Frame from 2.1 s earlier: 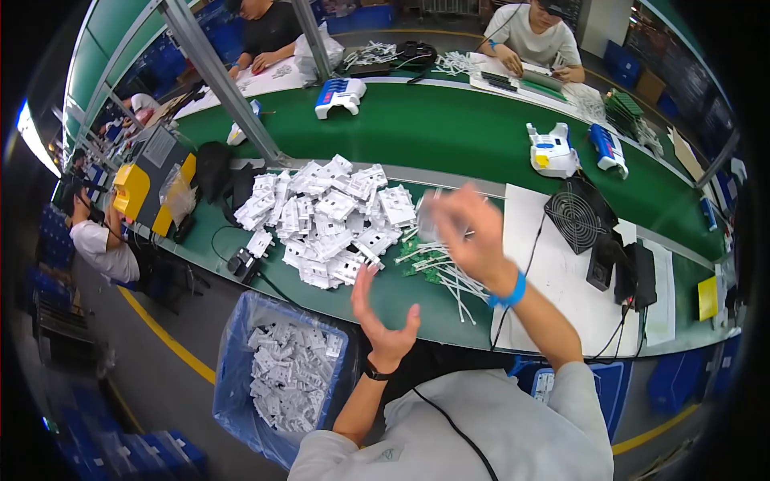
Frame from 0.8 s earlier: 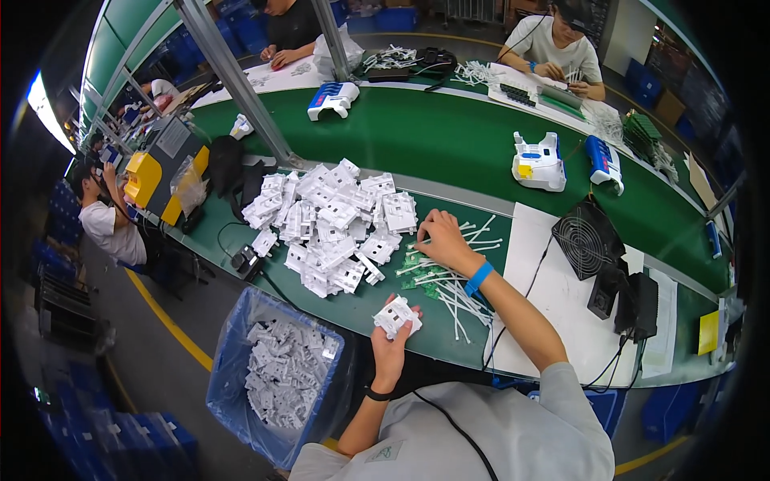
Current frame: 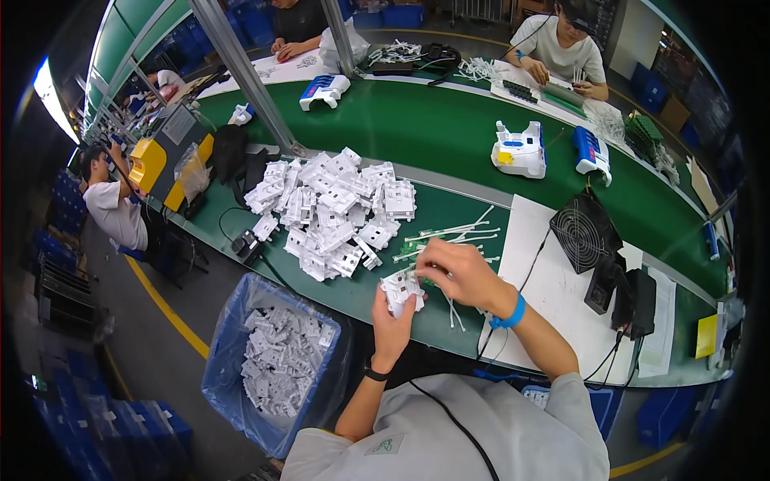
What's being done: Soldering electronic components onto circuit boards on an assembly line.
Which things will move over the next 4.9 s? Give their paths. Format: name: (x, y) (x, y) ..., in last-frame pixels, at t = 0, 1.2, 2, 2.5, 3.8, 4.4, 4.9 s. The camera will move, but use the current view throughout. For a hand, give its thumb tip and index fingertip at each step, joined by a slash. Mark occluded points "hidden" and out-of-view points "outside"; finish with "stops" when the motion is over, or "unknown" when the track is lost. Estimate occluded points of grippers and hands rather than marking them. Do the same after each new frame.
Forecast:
white plastic housing: (402, 291) (435, 329) (503, 300) (545, 307) (557, 288) (549, 290) (549, 292)
small green circuit board with white wire: (415, 275) (444, 318) (506, 288) (555, 305) (564, 287) (556, 293) (556, 293)
black soldering iron: (624, 296) (624, 296) (624, 296) (614, 297) (608, 331) (585, 323) (580, 326)
left hand: (413, 294)/(405, 278) (443, 331)/(438, 315) (502, 294)/(504, 289) (551, 309)/(551, 290) (552, 297)/(563, 268) (531, 300)/(553, 293) (530, 300)/(553, 295)
right hand: (423, 274)/(423, 267) (454, 322)/(458, 318) (506, 335)/(506, 309) (608, 291)/(612, 290) (614, 319)/(620, 323) (591, 312)/(595, 315) (586, 316)/(589, 318)

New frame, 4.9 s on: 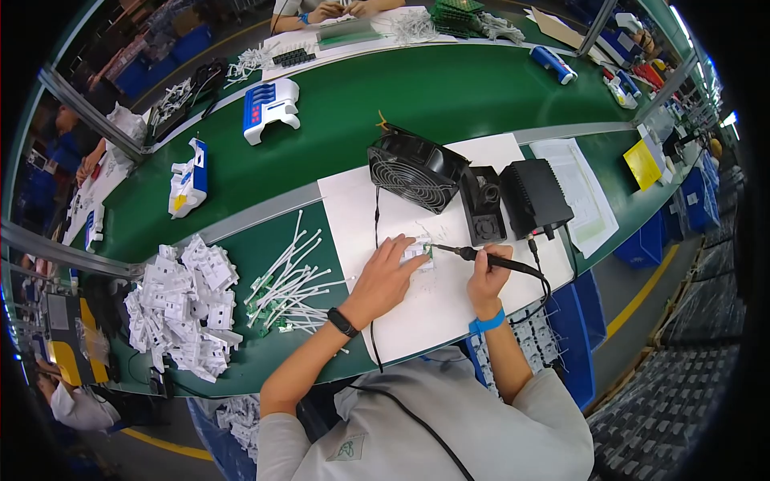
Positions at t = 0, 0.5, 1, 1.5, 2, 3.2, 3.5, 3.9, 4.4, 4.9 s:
small green circuit board with white wire: (427, 250) (428, 253) (428, 254) (427, 253) (427, 253) (425, 251) (424, 252) (426, 249) (430, 239) (424, 232)
left hand: (402, 275)/(423, 255) (403, 274)/(425, 249) (402, 274)/(423, 249) (403, 274)/(423, 249) (401, 270)/(423, 249) (399, 269)/(422, 248) (400, 269)/(422, 249) (403, 269)/(422, 248) (422, 272)/(418, 250) (422, 273)/(414, 252)
right hand: (478, 252)/(484, 251) (476, 249)/(484, 250) (476, 250)/(483, 251) (476, 251)/(484, 251) (487, 246)/(489, 248) (467, 254)/(472, 256) (472, 253)/(476, 254) (481, 250)/(484, 252) (493, 252)/(491, 246) (456, 252)/(463, 252)

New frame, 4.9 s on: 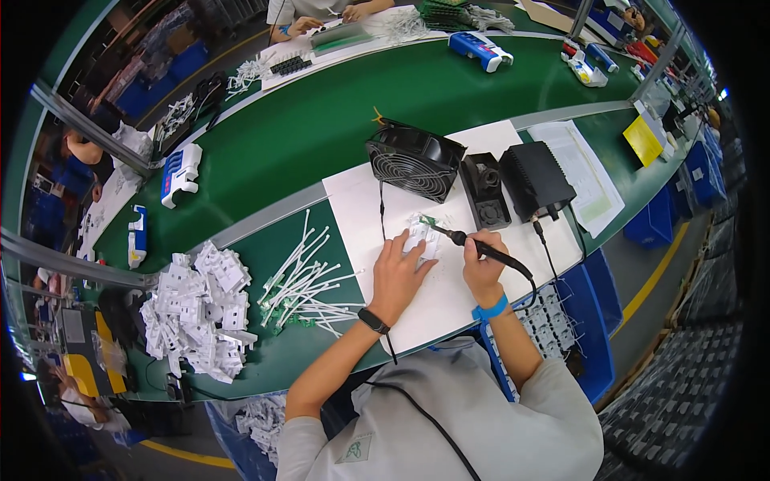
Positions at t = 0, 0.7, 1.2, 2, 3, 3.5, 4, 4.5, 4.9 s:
white plastic housing: (422, 237) (419, 231) (416, 230) (414, 232) (415, 234) (415, 233) (413, 236) (411, 240) (405, 246)
black soldering iron: (473, 244) (462, 240) (458, 241) (472, 243) (477, 242) (479, 242) (536, 196) (506, 187) (500, 187)
right hand: (461, 238)/(468, 238) (451, 238)/(457, 235) (450, 238)/(454, 235) (464, 240)/(470, 237) (471, 235)/(474, 237) (474, 235)/(477, 236) (538, 187)/(537, 191) (495, 178)/(495, 174) (487, 188)/(496, 174)

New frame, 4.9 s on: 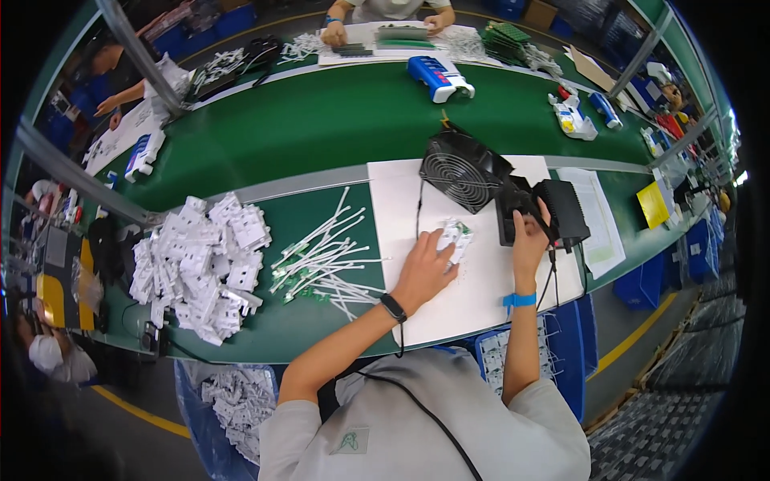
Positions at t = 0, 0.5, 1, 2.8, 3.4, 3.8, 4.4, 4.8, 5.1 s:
white plastic housing: (454, 240) (312, 146) (294, 122) (247, 145) stops
black soldering iron: (533, 213) (542, 219) (542, 219) (542, 219) (542, 219) (542, 219) (542, 219) (540, 221) (554, 232)
white plastic housing: hidden hidden hidden (366, 247) (395, 255) (431, 250) (455, 222) (444, 226) (448, 224)
small green circuit board with white wire: hidden hidden hidden (378, 231) (411, 238) (447, 249) (461, 223) (452, 222) (454, 218)
left hand: (454, 265)/(452, 246) (329, 154)/(315, 145) (306, 129)/(294, 123) (363, 262)/(376, 186) (395, 274)/(406, 221) (447, 250)/(444, 236) (458, 217)/(452, 210) (451, 224)/(443, 206) (451, 222)/(449, 204)
right hand: (519, 212)/(529, 201) (471, 269)/(467, 266) (400, 293)/(398, 289) (384, 232)/(386, 231) (413, 244)/(408, 243) (450, 250)/(446, 248) (443, 253)/(446, 237) (527, 212)/(536, 207) (542, 217)/(543, 219)

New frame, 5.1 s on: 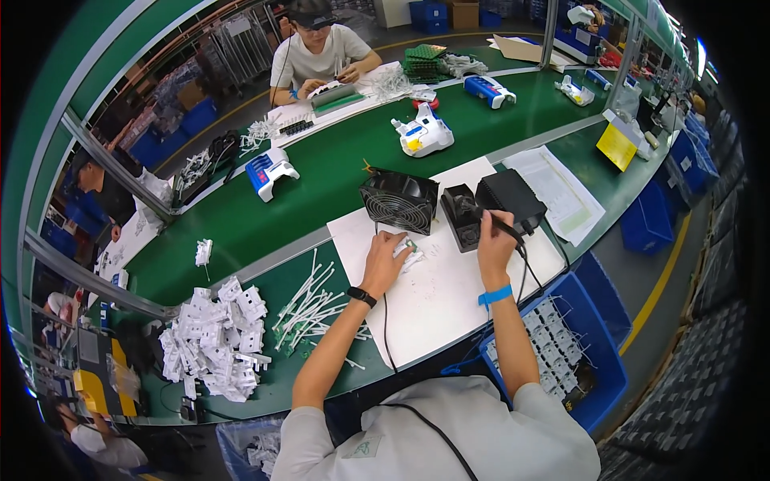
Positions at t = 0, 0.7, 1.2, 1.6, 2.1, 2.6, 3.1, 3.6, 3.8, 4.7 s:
black soldering iron: (497, 222) (460, 254) (456, 255) (451, 255) (451, 248) (451, 250) (463, 253) (457, 252) stops
left hand: (409, 250)/(404, 235) (398, 272)/(403, 253) stops
right hand: (485, 214)/(488, 214) (456, 252)/(461, 251) (451, 254)/(456, 254) (447, 256)/(452, 254) (450, 245)/(454, 248) (450, 248)/(455, 249) (464, 247)/(467, 250) (455, 250)/(457, 253) stops

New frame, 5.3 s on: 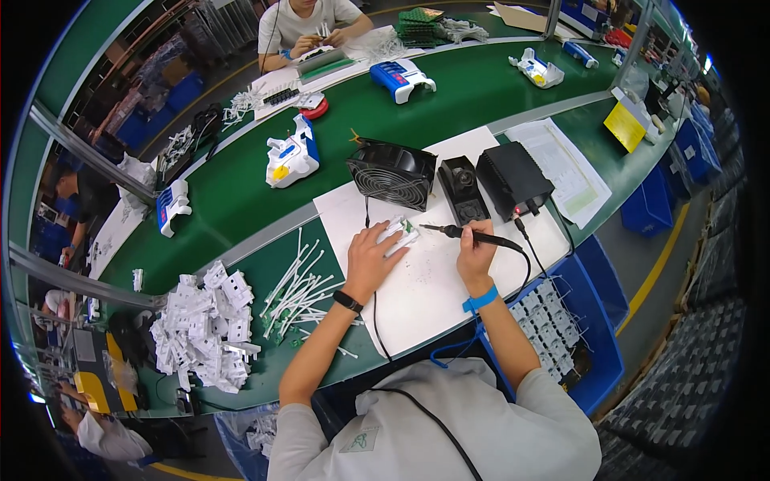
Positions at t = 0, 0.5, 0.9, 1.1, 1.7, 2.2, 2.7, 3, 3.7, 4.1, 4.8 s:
black soldering iron: (467, 234) (457, 235) (450, 235) (449, 234) (449, 233) (450, 234) (463, 234) (467, 231) (464, 233) (467, 231) (494, 187)
left hand: (401, 249)/(400, 232) (418, 259)/(408, 239) stops
right hand: (462, 225)/(465, 228) (451, 229)/(457, 230) (441, 230)/(446, 231) (439, 229)/(444, 231) (439, 230)/(445, 230) (440, 230)/(446, 230) (457, 226)/(460, 229) (463, 222)/(465, 226) (456, 225)/(461, 230) (462, 226)/(466, 229) (483, 178)/(486, 182)

